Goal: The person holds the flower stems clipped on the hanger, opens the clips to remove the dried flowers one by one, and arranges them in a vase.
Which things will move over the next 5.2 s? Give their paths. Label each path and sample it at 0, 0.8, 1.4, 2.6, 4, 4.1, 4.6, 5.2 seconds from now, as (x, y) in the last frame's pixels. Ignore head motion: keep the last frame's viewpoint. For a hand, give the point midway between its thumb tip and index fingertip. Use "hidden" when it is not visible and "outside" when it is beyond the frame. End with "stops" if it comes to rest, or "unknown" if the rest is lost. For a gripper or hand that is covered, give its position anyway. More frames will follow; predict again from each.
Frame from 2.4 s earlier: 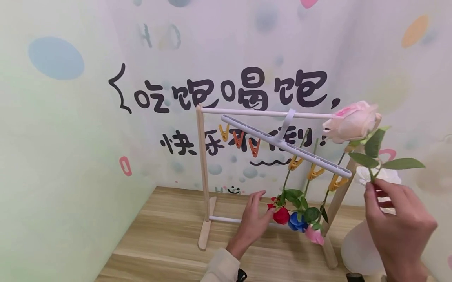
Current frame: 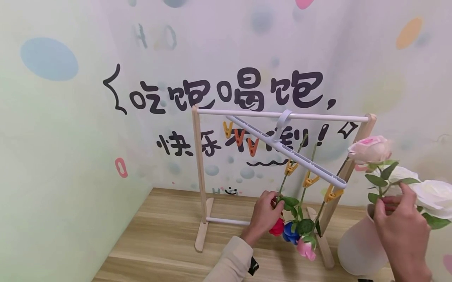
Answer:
pale pink rose: (373, 158) (363, 170) (362, 176) (368, 190) stops
red rose: (278, 222) (277, 222) (277, 223) (278, 223) (279, 225) (276, 227) (254, 245) (247, 226)
left hand: (282, 199) (281, 196) (281, 196) (283, 194) (285, 196) (283, 197) (266, 219) (247, 230)
right hand: (391, 191) (383, 199) (387, 202) (300, 180) (291, 163) (291, 163) (292, 160) (288, 169)

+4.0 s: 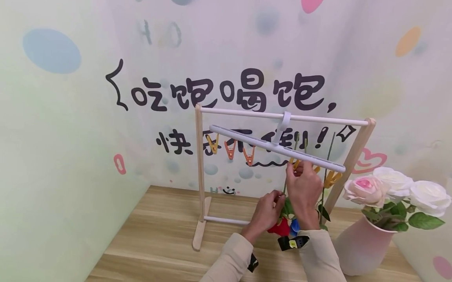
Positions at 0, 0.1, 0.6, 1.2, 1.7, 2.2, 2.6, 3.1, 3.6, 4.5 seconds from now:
red rose: (280, 224) (277, 227) (254, 245) (247, 225) (213, 227) (218, 206) (226, 201) (242, 187) (262, 173) (349, 135)
left hand: (284, 196) (282, 197) (265, 218) (245, 229) (241, 225) (243, 222) (250, 223) (259, 215) (260, 209) (278, 197)
right hand: (292, 164) (292, 164) (293, 161) (288, 170) (258, 219) (252, 231) (257, 231) (267, 223) (280, 214) (345, 185)

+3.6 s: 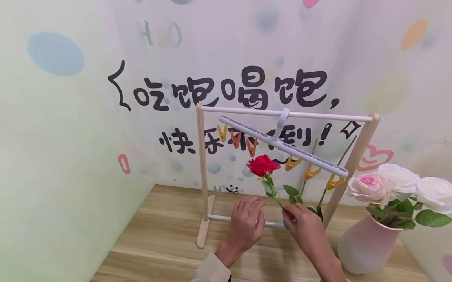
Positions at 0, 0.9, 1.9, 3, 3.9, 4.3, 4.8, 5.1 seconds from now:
red rose: (265, 171) (353, 131) (385, 142) (402, 179) (379, 203) (393, 211) stops
blue rose: (294, 204) (294, 204) (294, 204) (301, 207) (297, 209) (296, 213) stops
left hand: (262, 207) (281, 195) (288, 185) (292, 189) (298, 201) (300, 202) stops
right hand: (282, 213) (348, 182) (374, 185) (377, 207) (358, 192) (309, 178) (309, 168) (312, 167)

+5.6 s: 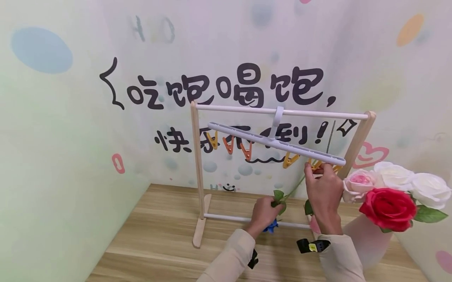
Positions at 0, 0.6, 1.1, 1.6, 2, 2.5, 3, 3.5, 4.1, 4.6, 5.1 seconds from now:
blue rose: (272, 222) (241, 212) (223, 206) (230, 194) (241, 186) (254, 184) (268, 177) (321, 144) (408, 125) (414, 136) (399, 152)
left hand: (281, 206) (257, 208) (244, 208) (247, 206) (253, 206) (257, 196) (258, 188) (283, 190) (295, 187) (300, 188) (303, 188)
right hand: (311, 164) (306, 169) (268, 193) (258, 216) (261, 219) (267, 216) (281, 209) (326, 182) (404, 165) (399, 166) (386, 186)

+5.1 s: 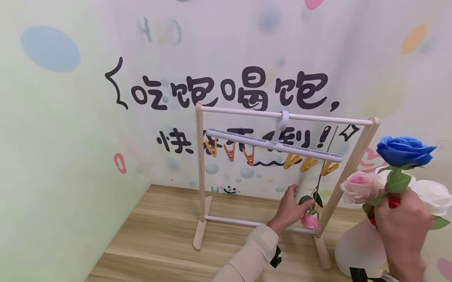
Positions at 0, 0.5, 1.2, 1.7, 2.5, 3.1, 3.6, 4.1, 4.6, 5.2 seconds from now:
blue rose: (404, 158) (396, 172) (375, 182) (367, 194) (367, 204) stops
small pink rosebud: (311, 216) (311, 216) (313, 220) (312, 221) (308, 222) stops
left hand: (305, 192) (309, 192) (313, 199) (314, 207) (309, 207) stops
right hand: (389, 192) (384, 207) (379, 212) (371, 217) (373, 220) (389, 214) (327, 191) (312, 184) (324, 173) (327, 169)

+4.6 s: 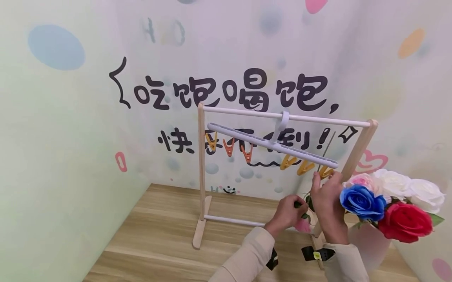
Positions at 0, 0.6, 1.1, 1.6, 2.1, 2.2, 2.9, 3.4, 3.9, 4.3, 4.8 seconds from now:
small pink rosebud: (304, 221) (304, 220) (296, 219) (277, 221) (262, 210) (260, 209) (254, 209) (249, 201) (247, 191) (251, 184) (261, 178)
left hand: (305, 207) (305, 208) (300, 209) (279, 213) (259, 214) (255, 214) (249, 209) (245, 202) (221, 190) (202, 185) (205, 186)
right hand: (323, 173) (326, 170) (326, 169) (327, 171) (288, 194) (283, 197) (271, 209) (268, 212) (273, 211) (277, 205) (292, 200)

